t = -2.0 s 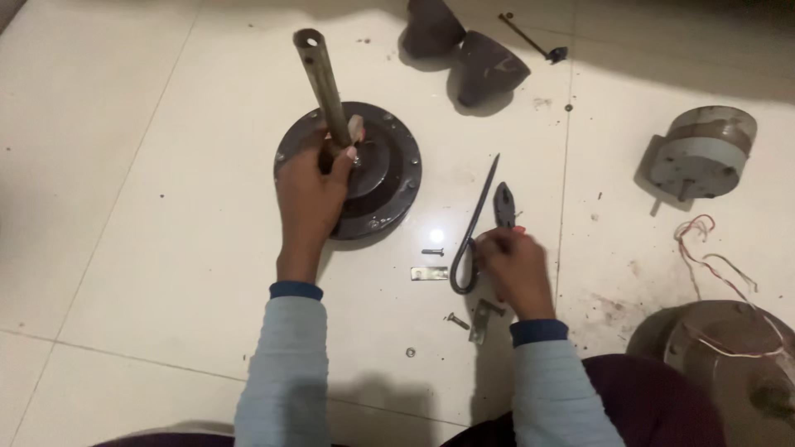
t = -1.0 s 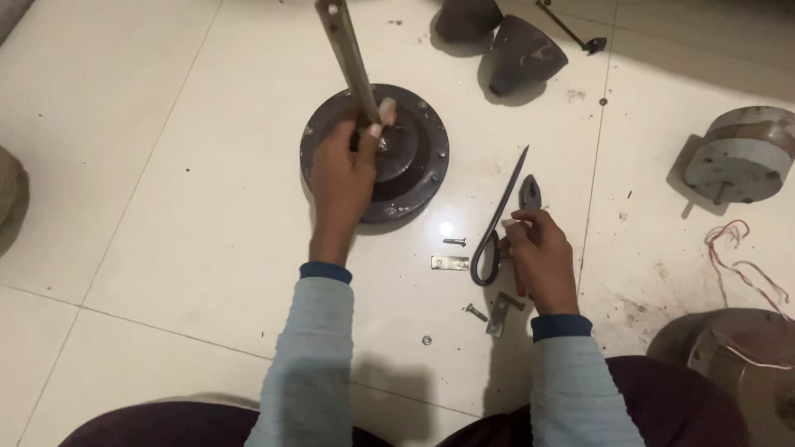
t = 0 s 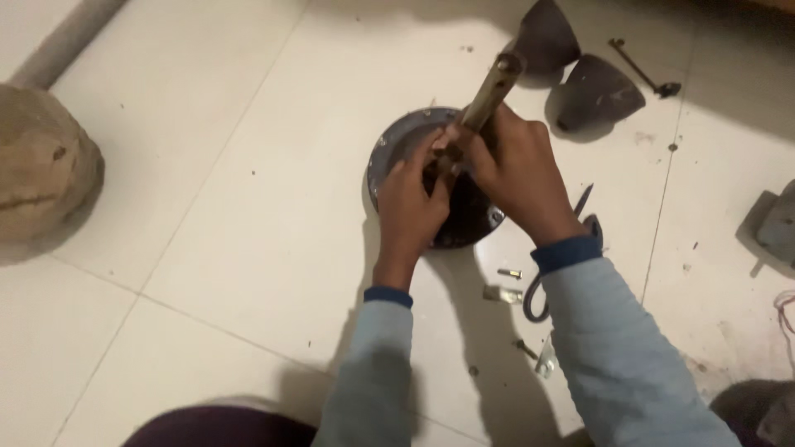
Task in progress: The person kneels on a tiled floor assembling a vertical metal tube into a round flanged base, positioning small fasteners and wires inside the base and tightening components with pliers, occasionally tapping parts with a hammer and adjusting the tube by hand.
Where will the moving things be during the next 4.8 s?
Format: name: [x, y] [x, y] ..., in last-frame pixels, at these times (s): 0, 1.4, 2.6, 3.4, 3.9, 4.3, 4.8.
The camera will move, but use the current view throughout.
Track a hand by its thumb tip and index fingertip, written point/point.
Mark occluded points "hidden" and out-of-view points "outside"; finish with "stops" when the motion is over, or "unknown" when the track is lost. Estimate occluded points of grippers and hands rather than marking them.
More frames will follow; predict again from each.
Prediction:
metal tube: [479, 112] [466, 99] [452, 113] [455, 109] [452, 114] [464, 114] [464, 117]
small steel bolt: [509, 273] [509, 273] [511, 276] [499, 168] [472, 166] [471, 164] [474, 157]
left hand: [449, 171]/[441, 126] [450, 171]/[445, 148] [459, 154]/[444, 156] [456, 157]/[449, 153] [450, 162]/[441, 133] [452, 160]/[455, 140] [451, 159]/[452, 141]
right hand: [458, 125]/[464, 117] [448, 132]/[458, 129] [522, 280]/[520, 269] [508, 173]/[504, 164] [482, 165]/[478, 157] [482, 162]/[479, 164] [485, 159]/[482, 154]

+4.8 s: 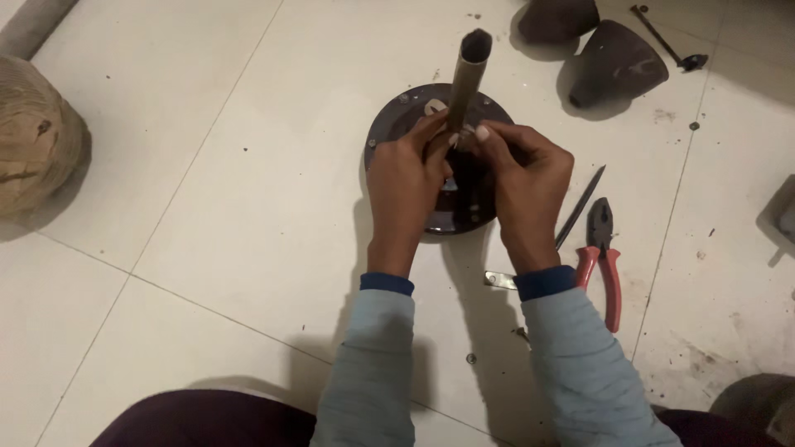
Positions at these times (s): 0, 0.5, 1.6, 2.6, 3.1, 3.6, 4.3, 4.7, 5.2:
metal tube: [463, 87] [479, 73] [479, 77] [462, 73] [475, 75] [477, 69] [467, 78] [459, 65] [465, 76]
red-handled pliers: [600, 253] [600, 253] [600, 253] [600, 253] [600, 253] [600, 253] [600, 253] [589, 245] [566, 198]
small steel bolt: [472, 130] [470, 132] [467, 127] [459, 122] [461, 127] [462, 122] [464, 122] [456, 109] [457, 114]
left hand: [449, 132]/[451, 112] [449, 129]/[456, 113] [449, 127]/[451, 103] [444, 125]/[442, 98] [447, 127]/[443, 102] [455, 127]/[445, 114] [466, 127]/[458, 107] [459, 120]/[449, 101] [462, 123]/[451, 100]
right hand: [484, 132]/[482, 127] [481, 135]/[478, 139] [484, 117]/[475, 156] [478, 116]/[473, 116] [490, 109]/[479, 126] [478, 124]/[470, 116] [490, 126]/[479, 122] [553, 277]/[602, 280] [561, 233]/[545, 208]

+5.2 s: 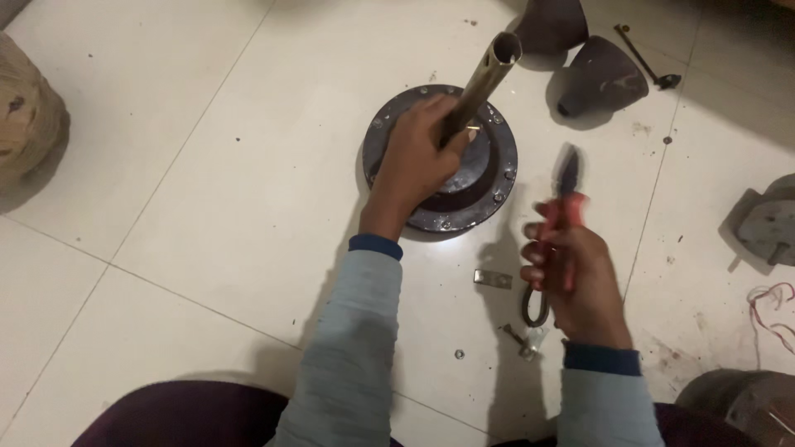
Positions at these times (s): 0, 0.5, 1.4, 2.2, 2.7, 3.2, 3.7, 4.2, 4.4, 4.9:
metal tube: [477, 92] [476, 93] [469, 102] [481, 96] [482, 37] [478, 33] [488, 30] [412, 57] [414, 72] [421, 76]
red-handled pliers: [563, 209] [487, 174] [509, 164] [523, 172] [494, 167] stops
small steel bolt: [473, 128] [471, 127] [469, 129] hidden hidden hidden [511, 121] hidden hidden hidden
left hand: [471, 135]/[462, 112] [466, 133]/[462, 109] [469, 138]/[466, 105] [462, 127]/[452, 101] [462, 113]/[449, 97] [463, 106]/[450, 93] [494, 62]/[471, 21] [418, 107]/[413, 95] [424, 104]/[414, 109] [428, 110]/[414, 114]
right hand: [556, 240]/[541, 217] [471, 217]/[458, 211] [487, 199]/[474, 193] [501, 149]/[524, 117] [481, 107]/[475, 124] [473, 99]/[472, 110] [527, 103]/[507, 137] [483, 126]/[475, 112] [454, 122]/[452, 87] [462, 118]/[461, 96]

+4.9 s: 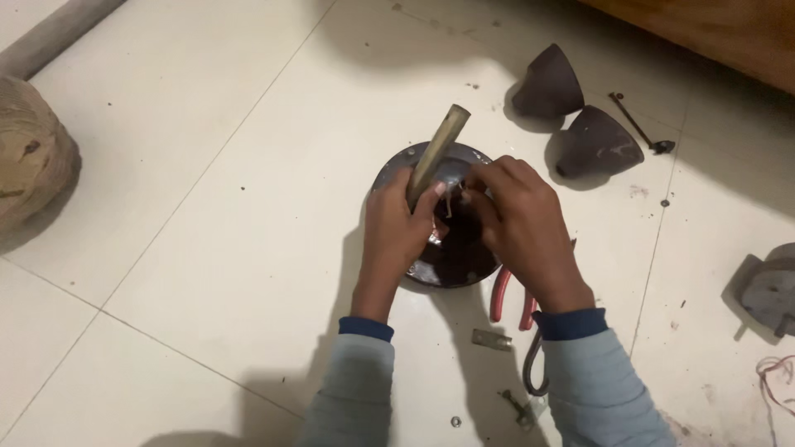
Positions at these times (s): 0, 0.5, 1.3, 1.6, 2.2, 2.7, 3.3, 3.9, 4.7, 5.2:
metal tube: [435, 155] [439, 153] [444, 157] [438, 159] [442, 164] [456, 161] [436, 135] [374, 91] [529, 141] [488, 146]
left hand: [441, 185]/[427, 187] [444, 180]/[426, 190] [449, 181]/[436, 193] [446, 178]/[426, 187] [445, 190]/[435, 196] [456, 185]/[438, 192] [440, 168]/[434, 169] [391, 90]/[406, 144] [499, 190]/[512, 135] [449, 215]/[466, 170]
right hand: [472, 198]/[472, 180] [473, 181]/[480, 170] [474, 264]/[471, 252] [473, 191]/[468, 172] [488, 190]/[479, 181] [494, 227]/[495, 212] [471, 227]/[479, 218] [561, 396]/[563, 368] [499, 183]/[496, 187] [469, 176]/[471, 176]

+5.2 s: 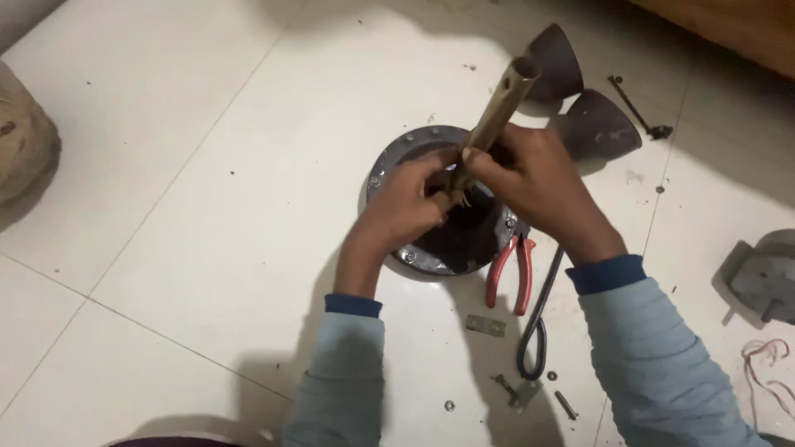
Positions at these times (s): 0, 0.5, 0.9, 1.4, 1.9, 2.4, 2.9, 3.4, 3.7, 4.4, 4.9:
metal tube: [492, 124] [493, 112] [496, 113] [517, 123] [507, 110] [508, 118] [505, 119] [502, 128] [507, 153] [513, 132] [515, 129]
red-handled pliers: [517, 245] [517, 245] [517, 245] [517, 245] [517, 245] [517, 245] [517, 245] [523, 255] [567, 260] [620, 127] [547, 206]
small steel bolt: hidden hidden hidden hidden hidden hidden hidden [523, 255] [529, 266] [549, 301] [549, 301]
left hand: [450, 197]/[468, 150] [475, 176]/[471, 158] [475, 178]/[472, 158] [496, 176]/[483, 154] [488, 170]/[483, 175] [489, 178]/[479, 154] [476, 186]/[473, 156] [471, 188]/[467, 152] [491, 186]/[481, 133] [492, 176]/[480, 170] [486, 181]/[477, 171]
right hand: [473, 155]/[474, 156] [497, 144]/[490, 149] [456, 205]/[464, 210] [463, 225]/[470, 230] [472, 203]/[485, 191] [462, 220]/[469, 229] [608, 198]/[588, 227] [492, 273]/[535, 267] [565, 258]/[550, 261] [610, 194]/[638, 109] [543, 250]/[515, 234]

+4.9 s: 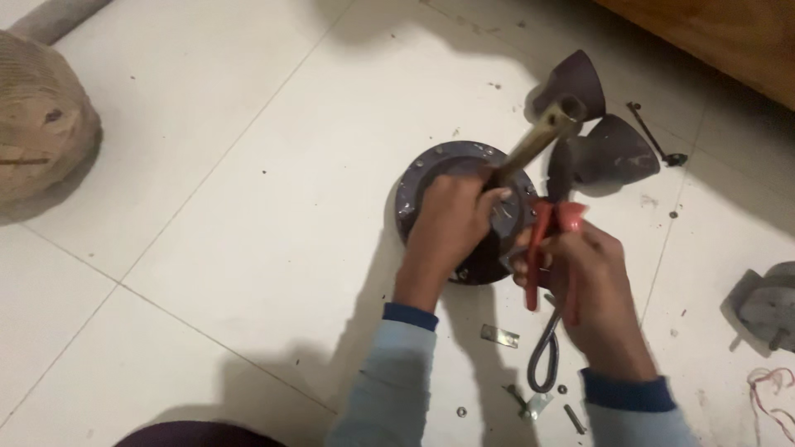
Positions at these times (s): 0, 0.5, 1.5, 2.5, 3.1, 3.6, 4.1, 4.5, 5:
metal tube: [532, 147] [540, 152] [527, 146] [544, 164] [543, 159] [565, 166] [604, 175] [607, 180] [602, 186]
red-handled pliers: [558, 215] [716, 125] [661, 142] [620, 152] [583, 115] [604, 119] [646, 152] [639, 199] [636, 202]
left hand: [502, 191]/[494, 182] [505, 194]/[504, 173] [505, 189]/[499, 168] [506, 197]/[502, 177] [498, 207]/[497, 187] [480, 225]/[486, 189] [499, 224]/[488, 193] stops
right hand: [551, 255]/[526, 240] [657, 167]/[662, 161] [643, 166]/[670, 89] [624, 187]/[632, 105] [547, 146]/[564, 113] [578, 154]/[587, 116] [645, 149]/[664, 126] [682, 135]/[668, 148] [674, 156]/[661, 160]

